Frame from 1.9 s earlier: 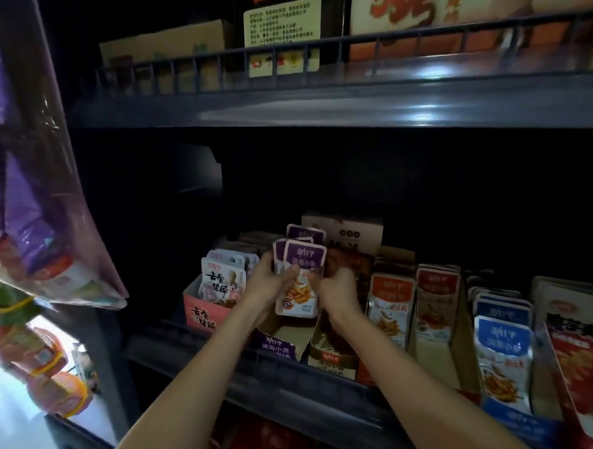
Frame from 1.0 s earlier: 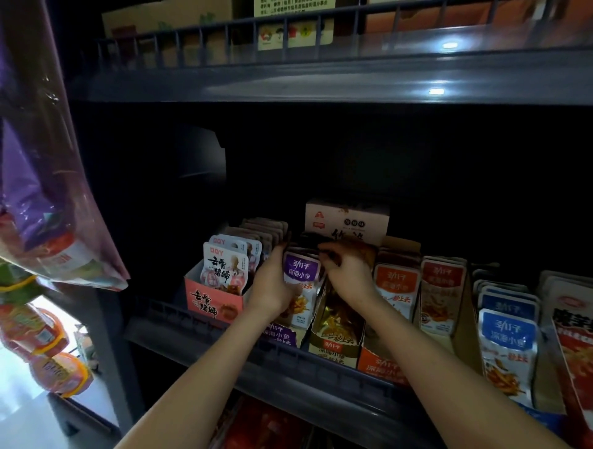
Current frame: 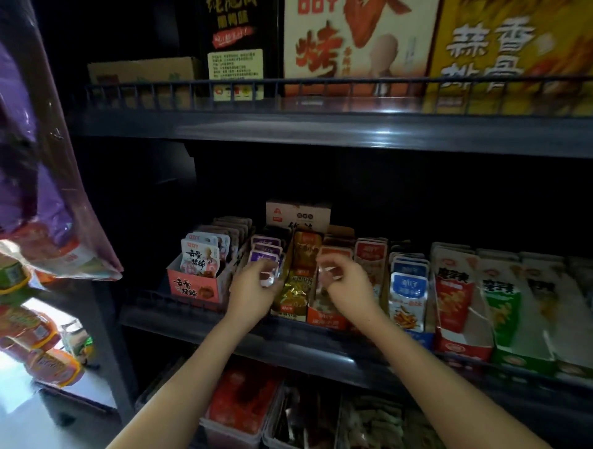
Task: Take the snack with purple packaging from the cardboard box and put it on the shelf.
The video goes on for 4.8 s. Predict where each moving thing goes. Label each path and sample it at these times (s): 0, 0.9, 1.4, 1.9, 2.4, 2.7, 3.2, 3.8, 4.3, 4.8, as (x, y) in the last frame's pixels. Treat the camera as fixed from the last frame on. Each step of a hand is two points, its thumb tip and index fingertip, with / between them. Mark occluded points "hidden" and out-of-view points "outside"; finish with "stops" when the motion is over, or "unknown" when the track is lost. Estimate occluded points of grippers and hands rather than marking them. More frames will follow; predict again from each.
left hand: (281, 281)/(278, 266) outside outside outside outside outside outside outside outside outside
right hand: (322, 271)/(314, 257) outside outside outside outside outside outside outside outside outside

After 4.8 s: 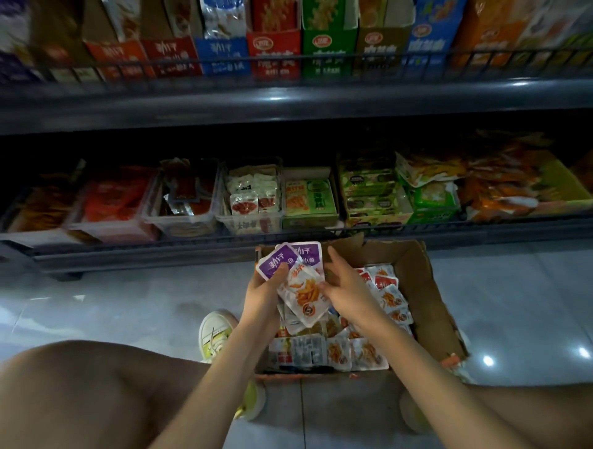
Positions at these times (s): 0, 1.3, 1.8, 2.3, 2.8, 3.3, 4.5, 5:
second stack of purple snack packets: (298, 284) outside outside outside outside (9, 36) (8, 25) (21, 22)
left hand: (288, 269)/(287, 262) outside outside outside outside outside outside outside
right hand: (310, 279)/(316, 246) outside outside outside outside outside outside outside

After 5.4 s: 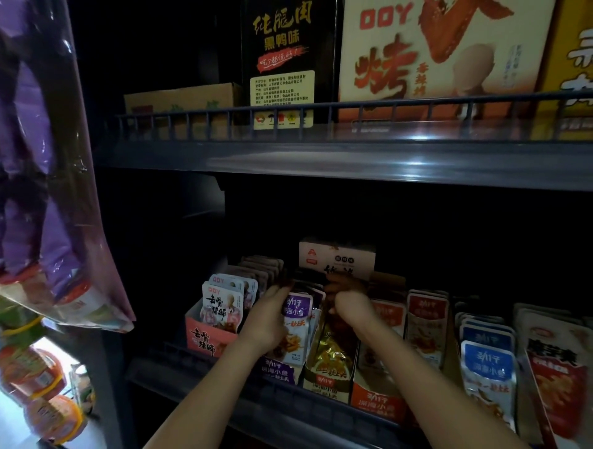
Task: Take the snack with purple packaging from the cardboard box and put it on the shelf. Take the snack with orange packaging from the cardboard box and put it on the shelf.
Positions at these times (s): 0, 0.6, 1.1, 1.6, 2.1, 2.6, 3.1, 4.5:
left hand: (283, 319)/(292, 278) (293, 329)/(293, 278) (298, 329)/(289, 281) (358, 412)/(351, 364) outside outside outside outside
right hand: (337, 298)/(325, 281) (336, 306)/(327, 285) (337, 311)/(332, 286) (452, 427)/(434, 391) unknown

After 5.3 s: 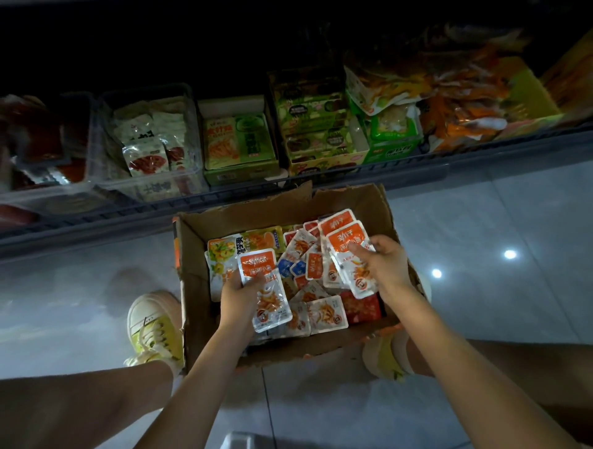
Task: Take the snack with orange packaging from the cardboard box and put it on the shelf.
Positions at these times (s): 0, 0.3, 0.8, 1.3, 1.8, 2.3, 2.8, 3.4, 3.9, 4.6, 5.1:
thick stack of orange snack packets: (265, 290) (296, 276) (284, 267) (159, 213) hidden hidden hidden outside outside outside hidden
left hand: (265, 272)/(264, 264) (258, 261)/(264, 258) (263, 254)/(271, 243) (170, 181)/(182, 165) unknown
right hand: (348, 242)/(356, 245) (323, 259)/(322, 255) (290, 239)/(299, 233) (194, 167)/(192, 123) unknown

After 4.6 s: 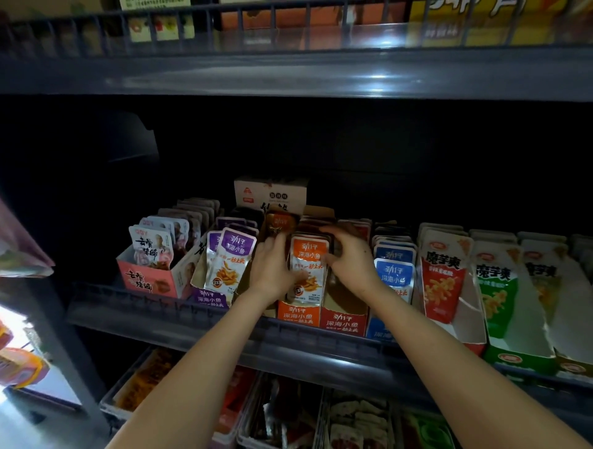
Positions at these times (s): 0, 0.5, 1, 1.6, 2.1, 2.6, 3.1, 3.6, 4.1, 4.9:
thick stack of orange snack packets: (307, 270) (316, 287) (316, 287) (316, 287) (316, 287) (316, 287) (316, 287) (316, 287) hidden hidden
thin stack of orange snack packets: outside outside outside outside outside outside outside outside (308, 261) (305, 267)
left hand: (307, 270)/(288, 232) (356, 373)/(357, 365) outside outside outside outside outside outside/(385, 433) (294, 254)/(287, 238) (296, 253)/(293, 240)
right hand: (322, 250)/(320, 224) (429, 441)/(428, 405) outside outside outside outside outside outside/(427, 445) (319, 253)/(320, 244) (310, 254)/(317, 254)

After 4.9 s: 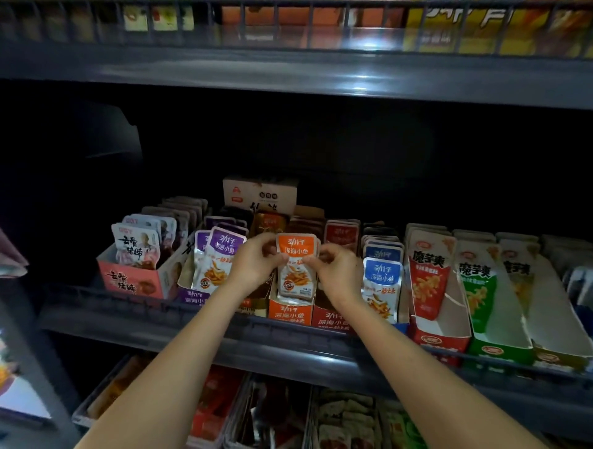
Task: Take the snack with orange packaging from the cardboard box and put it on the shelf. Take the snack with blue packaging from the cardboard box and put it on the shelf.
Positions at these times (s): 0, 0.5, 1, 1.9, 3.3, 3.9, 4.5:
stack of blue snack packets: hidden hidden hidden outside outside outside (393, 276)
left hand: (288, 253)/(284, 239) (292, 260)/(279, 239) (310, 312)/(311, 313) outside outside outside (387, 269)/(375, 253)
right hand: (302, 254)/(309, 254) (306, 261)/(324, 240) (362, 336)/(365, 317) outside outside outside (405, 278)/(410, 267)

